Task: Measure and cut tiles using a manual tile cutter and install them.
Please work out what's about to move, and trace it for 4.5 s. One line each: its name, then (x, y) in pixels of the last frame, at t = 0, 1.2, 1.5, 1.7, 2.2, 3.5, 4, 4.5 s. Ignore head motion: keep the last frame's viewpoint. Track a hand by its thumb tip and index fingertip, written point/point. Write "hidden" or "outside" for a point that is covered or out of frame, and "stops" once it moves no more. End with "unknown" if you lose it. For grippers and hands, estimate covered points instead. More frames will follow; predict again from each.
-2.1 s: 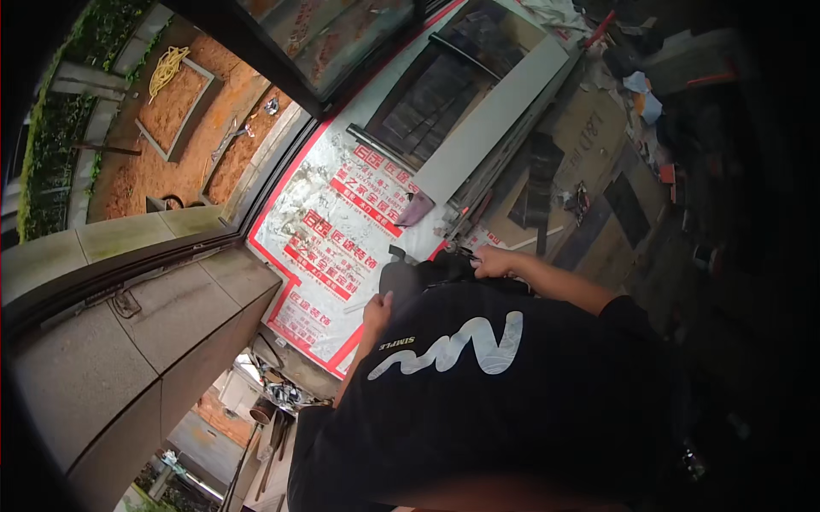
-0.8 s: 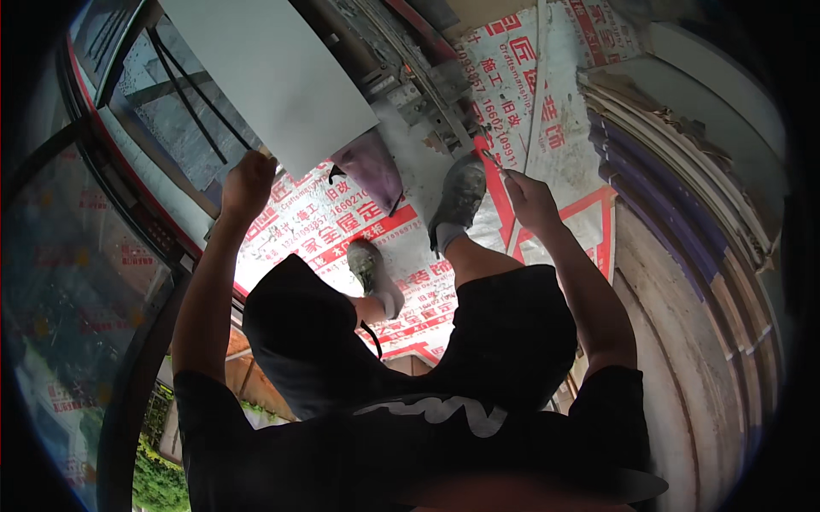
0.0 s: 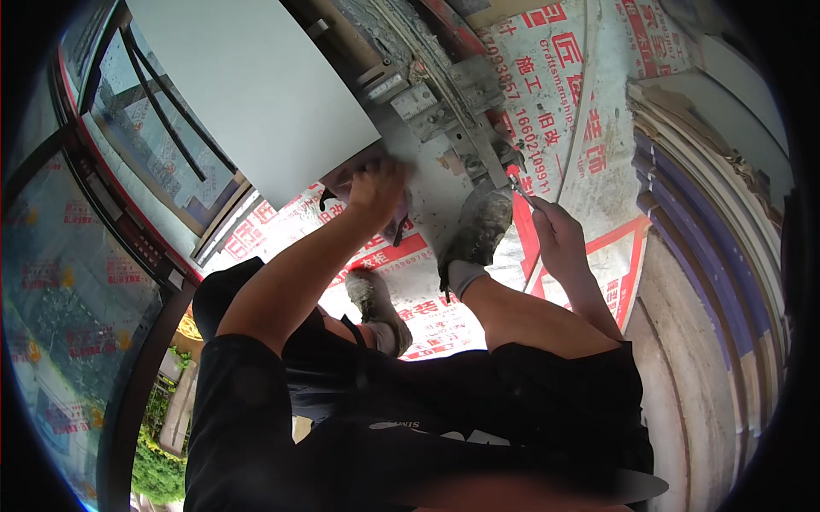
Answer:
small silver open-end wrench: (524, 195) (502, 181) (501, 175) (502, 174) (512, 184) (500, 193) (494, 179) (504, 193)
left hand: (395, 193)/(394, 175) (387, 181)/(388, 169) (390, 179)/(392, 167) (392, 180)/(393, 168) (393, 178)/(394, 169) stops
right hand: (537, 214)/(535, 201) (497, 192)/(508, 207) (497, 192)/(509, 205) (498, 189)/(508, 200) (506, 188)/(516, 191) (497, 214)/(500, 208) (489, 184)/(492, 181) (512, 207)/(510, 202)

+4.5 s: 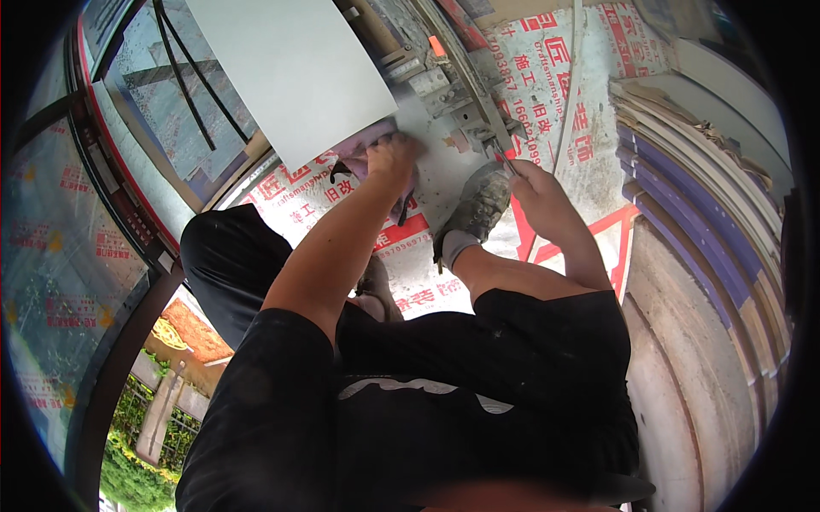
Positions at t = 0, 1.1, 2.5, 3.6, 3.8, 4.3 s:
right hand: (516, 174)/(512, 174) (511, 184)/(512, 178) (489, 160)/(496, 165) (507, 180)/(513, 196) (505, 175)/(513, 186) (486, 158)/(493, 163)

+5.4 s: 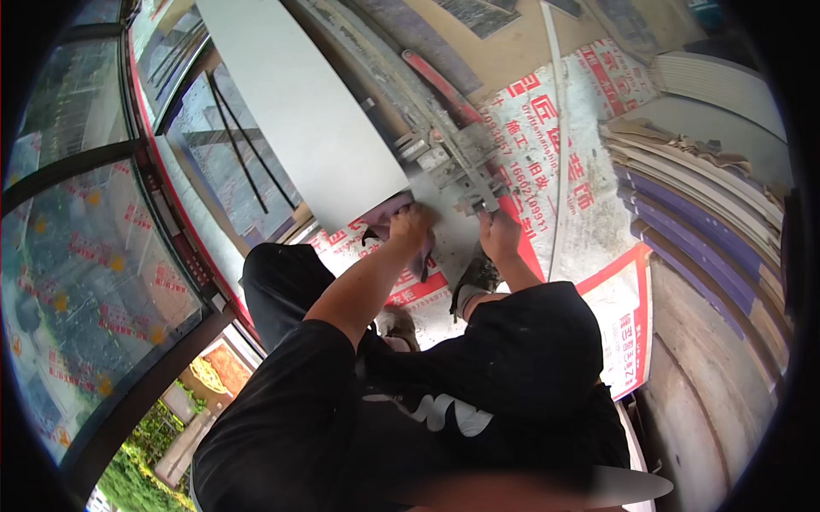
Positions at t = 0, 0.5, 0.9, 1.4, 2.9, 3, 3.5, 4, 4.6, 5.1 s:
small silver open-end wrench: (484, 214) (553, 230) (525, 224) (501, 214) (524, 216) (523, 217) (565, 211) (623, 204) (706, 67) hidden
left hand: (423, 226)/(426, 217) (421, 228)/(428, 221) (416, 235)/(422, 222) (413, 238)/(419, 223) (433, 229)/(433, 223) (433, 229)/(433, 223) (373, 247)/(371, 246) (271, 412)/(270, 418) (240, 322)/(277, 333) unknown
right hand: (482, 212)/(490, 218) (546, 233)/(548, 238) (526, 233)/(526, 233) (500, 216)/(497, 221) (526, 222)/(529, 246) (529, 223)/(531, 244) (576, 211)/(577, 221) (624, 229)/(624, 243) (733, 93)/(732, 132) unknown

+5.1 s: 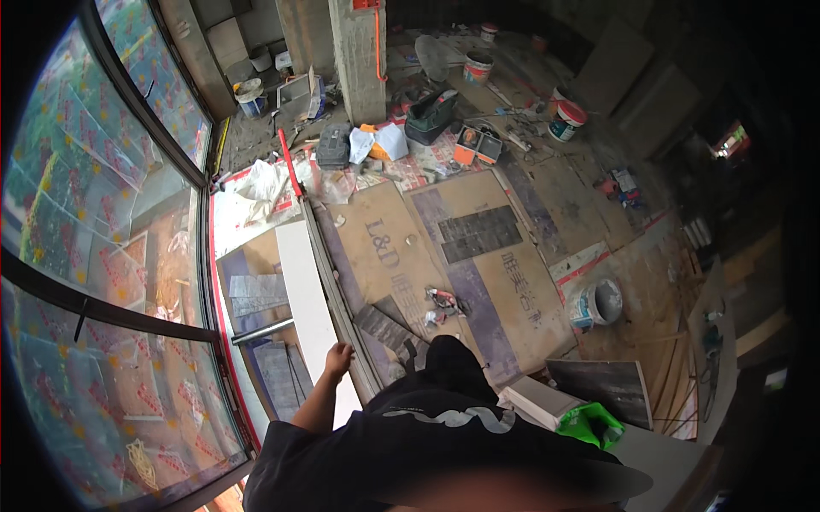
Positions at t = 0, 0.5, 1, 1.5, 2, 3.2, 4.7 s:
long white rectangular tile: (313, 314) (313, 314) (313, 314) (313, 314) (325, 317) (327, 340) (321, 335)
left hand: (350, 349)/(351, 352) (328, 361)/(332, 362) (342, 282)/(352, 293) (352, 235)/(369, 234) (311, 331)/(306, 337) (358, 385)/(360, 385) (365, 355)/(345, 352)
right hand: (478, 386)/(481, 390) (470, 242)/(481, 250) (395, 210)/(412, 206) (349, 174)/(356, 169) (269, 238)/(270, 235) (280, 267)/(280, 260) (283, 277)/(285, 269)

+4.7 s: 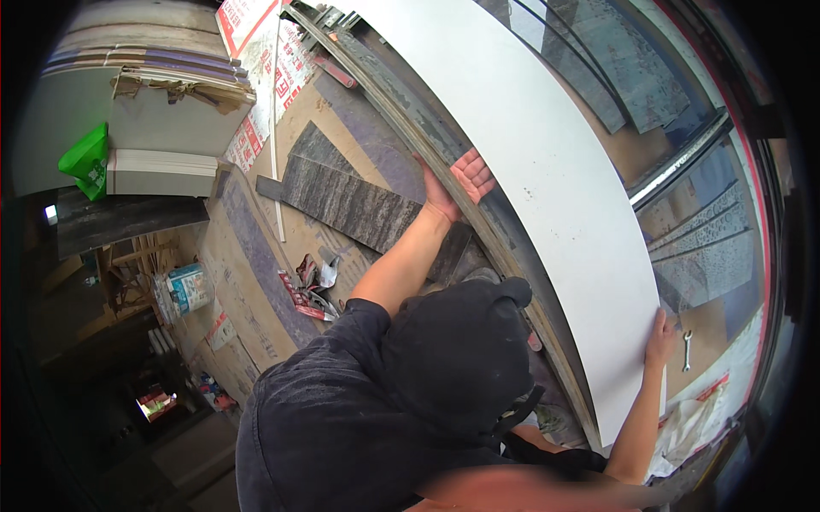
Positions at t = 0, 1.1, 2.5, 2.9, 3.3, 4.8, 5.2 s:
long white rectangular tile: (564, 179) (544, 187) (534, 195) (527, 171) (532, 170) (538, 190) (547, 211)
left hand: (410, 153)/(482, 149) (409, 154)/(460, 142) (410, 156)/(463, 144) (410, 157)/(468, 142) (413, 155)/(471, 141) (405, 151)/(463, 135) (408, 152)/(459, 136)

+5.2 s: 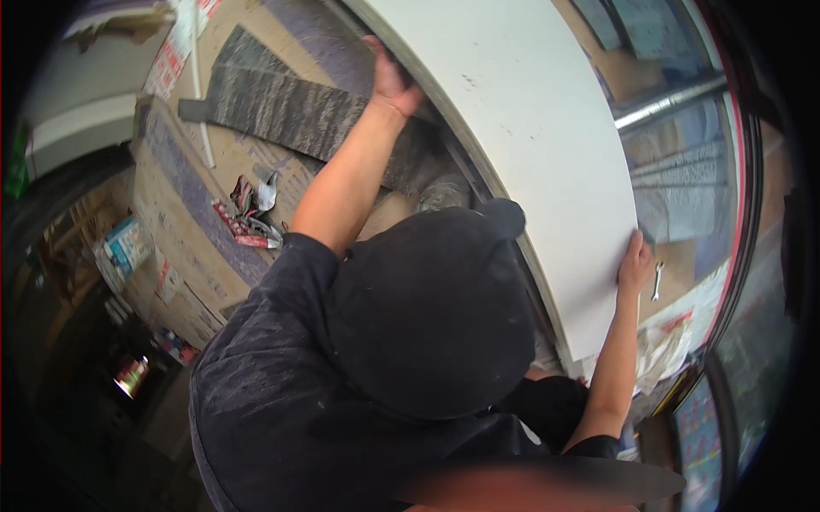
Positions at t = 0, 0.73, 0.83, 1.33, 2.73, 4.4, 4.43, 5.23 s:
long white rectangular tile: (532, 115) (509, 122) (507, 121) (543, 158) (526, 124) (533, 161) (521, 136) (527, 96)
left hand: (363, 38)/(424, 25) (353, 39)/(416, 19) (347, 37)/(411, 19) (372, 50)/(421, 15) (381, 57)/(433, 28) (365, 44)/(408, 20) (364, 49)/(402, 22) (386, 60)/(435, 34)
right hand: (636, 233)/(632, 242) (634, 237)/(631, 247) (636, 238)/(631, 250) (636, 236)/(635, 249) (645, 248)/(642, 256) (634, 251)/(636, 257) (633, 247)/(639, 246) (643, 243)/(637, 259)

